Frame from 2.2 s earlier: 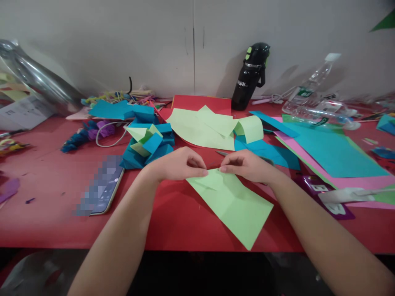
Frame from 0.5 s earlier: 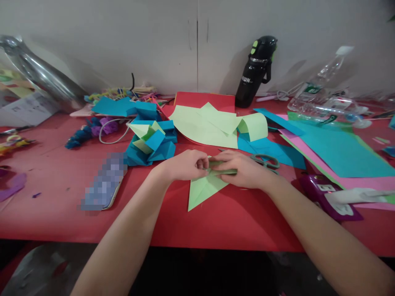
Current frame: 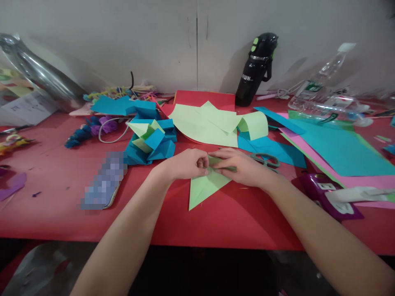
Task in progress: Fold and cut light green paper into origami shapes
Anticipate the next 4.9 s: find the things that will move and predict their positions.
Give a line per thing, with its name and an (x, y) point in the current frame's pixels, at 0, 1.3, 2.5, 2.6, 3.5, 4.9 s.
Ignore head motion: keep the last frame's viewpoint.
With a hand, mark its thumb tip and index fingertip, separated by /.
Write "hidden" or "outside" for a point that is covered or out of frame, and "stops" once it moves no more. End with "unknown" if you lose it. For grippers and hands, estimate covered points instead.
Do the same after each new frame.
light green creased origami paper: (207, 182) (208, 182) (208, 182) (208, 182) (211, 179) (230, 178)
left hand: (210, 173)/(208, 170) (212, 173)/(208, 170) (216, 171)/(207, 170) (216, 172)/(208, 169) (214, 171)/(211, 161) (221, 147)/(222, 162)
right hand: (219, 170)/(212, 173) (217, 170)/(207, 168) (219, 170)/(207, 154) (219, 170)/(207, 154) (229, 165)/(224, 157) (235, 148)/(235, 155)

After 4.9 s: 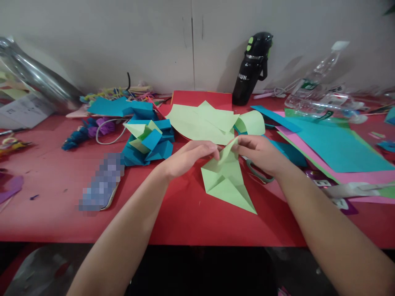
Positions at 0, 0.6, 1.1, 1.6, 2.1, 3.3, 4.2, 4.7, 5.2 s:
light green creased origami paper: (227, 177) (231, 183) (230, 183) (229, 188) (228, 191) (231, 193) (237, 187) (234, 187) (231, 189)
left hand: (217, 147)/(218, 161) (226, 150)/(221, 153) (223, 148)/(219, 160) (220, 152)/(219, 158) (219, 155)/(216, 160) (226, 156)/(220, 162) (222, 153)/(220, 163) (222, 153)/(221, 161) (217, 155)/(211, 165)
right hand: (231, 147)/(232, 154) (223, 147)/(220, 149) (222, 146)/(223, 149) (218, 151)/(220, 155) (219, 154)/(218, 158) (218, 151)/(220, 154) (218, 151)/(220, 154) (217, 152)/(222, 153) (216, 155)/(221, 157)

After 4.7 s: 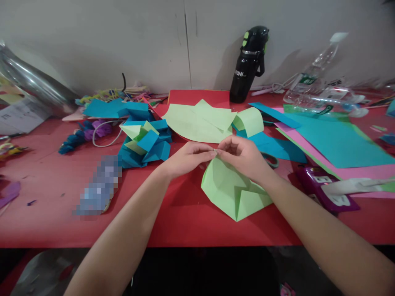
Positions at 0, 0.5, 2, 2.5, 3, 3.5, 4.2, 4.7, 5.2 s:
light green creased origami paper: (233, 187) (229, 188) (230, 186) (214, 166) (215, 167) (210, 166) (211, 164) (213, 167) (216, 168)
left hand: (219, 153)/(218, 160) (214, 154)/(209, 165) (217, 157)/(216, 162) (212, 143)/(210, 139) (204, 142)/(209, 136) (206, 138)/(204, 143) (210, 146)/(201, 140) (214, 154)/(212, 147) (212, 140)/(216, 148)
right hand: (214, 152)/(219, 152) (214, 154)/(218, 156) (223, 147)/(222, 152) (237, 133)/(235, 135) (240, 131)/(238, 133) (238, 131)/(236, 131) (234, 133)/(233, 135) (233, 134)/(231, 135) (233, 134)/(230, 135)

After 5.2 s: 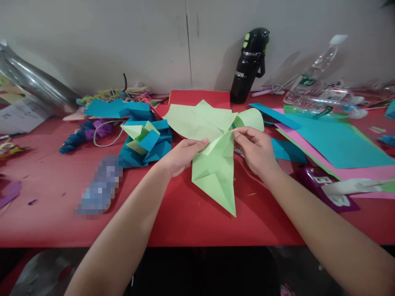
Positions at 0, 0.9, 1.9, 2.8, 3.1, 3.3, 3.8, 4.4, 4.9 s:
light green creased origami paper: (217, 169) (220, 172) (222, 176) (221, 175) (222, 177) (220, 180) (223, 176) (226, 178) (231, 172)
left hand: (213, 140)/(217, 148) (216, 151)/(222, 147) (218, 161)/(226, 149) (217, 163)/(225, 154) (218, 165)/(226, 160) (217, 166)/(224, 163) (217, 162)/(218, 166) (223, 153)/(221, 158) (213, 165)/(213, 166)
right hand: (234, 134)/(231, 135) (234, 133)/(231, 134) (232, 135)/(230, 135) (228, 138)/(227, 141) (226, 140)/(225, 140) (228, 139)/(227, 141) (231, 137)/(232, 143) (227, 139)/(228, 143) (235, 131)/(234, 134)

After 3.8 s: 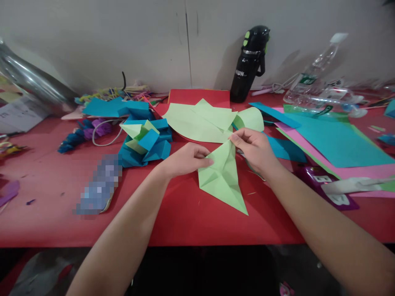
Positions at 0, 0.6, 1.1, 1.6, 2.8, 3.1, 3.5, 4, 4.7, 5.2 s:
light green creased origami paper: (222, 175) (225, 177) (230, 172) (222, 160) (219, 136) (219, 134) (215, 125) (211, 122) (216, 121) (207, 151)
left hand: (216, 161)/(218, 165) (223, 152)/(221, 157) (213, 164)/(213, 166) (211, 151)/(208, 151) (218, 143)/(213, 133) (215, 144)/(214, 143) (214, 139)/(212, 136) (214, 135)/(213, 137) (190, 121)/(191, 124) (209, 140)/(204, 131)
right hand: (230, 136)/(231, 142) (226, 138)/(228, 143) (234, 130)/(234, 133) (233, 131)/(227, 126) (225, 137)/(224, 133) (225, 135)/(222, 132) (215, 145)/(213, 144) (215, 143)/(217, 149) (215, 143)/(221, 156) (220, 170)/(217, 167)

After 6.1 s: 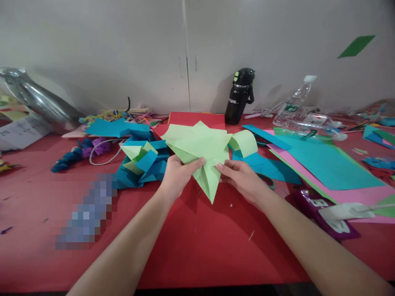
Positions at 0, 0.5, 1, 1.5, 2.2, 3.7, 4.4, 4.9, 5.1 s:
light green creased origami paper: (204, 160) (199, 153) (193, 152) (202, 176) (209, 183) (215, 188) (217, 175) (212, 174) (214, 173)
left hand: (207, 158)/(203, 152) (206, 157)/(203, 150) (196, 151)/(191, 146) (201, 164)/(204, 154) (211, 170)/(211, 163) (216, 178)/(215, 166) (208, 175)/(206, 171) (204, 170)/(209, 166) (203, 170)/(210, 164)
right hand: (216, 165)/(219, 173) (212, 169)/(221, 185) (208, 183)/(221, 196) (219, 172)/(216, 157) unknown

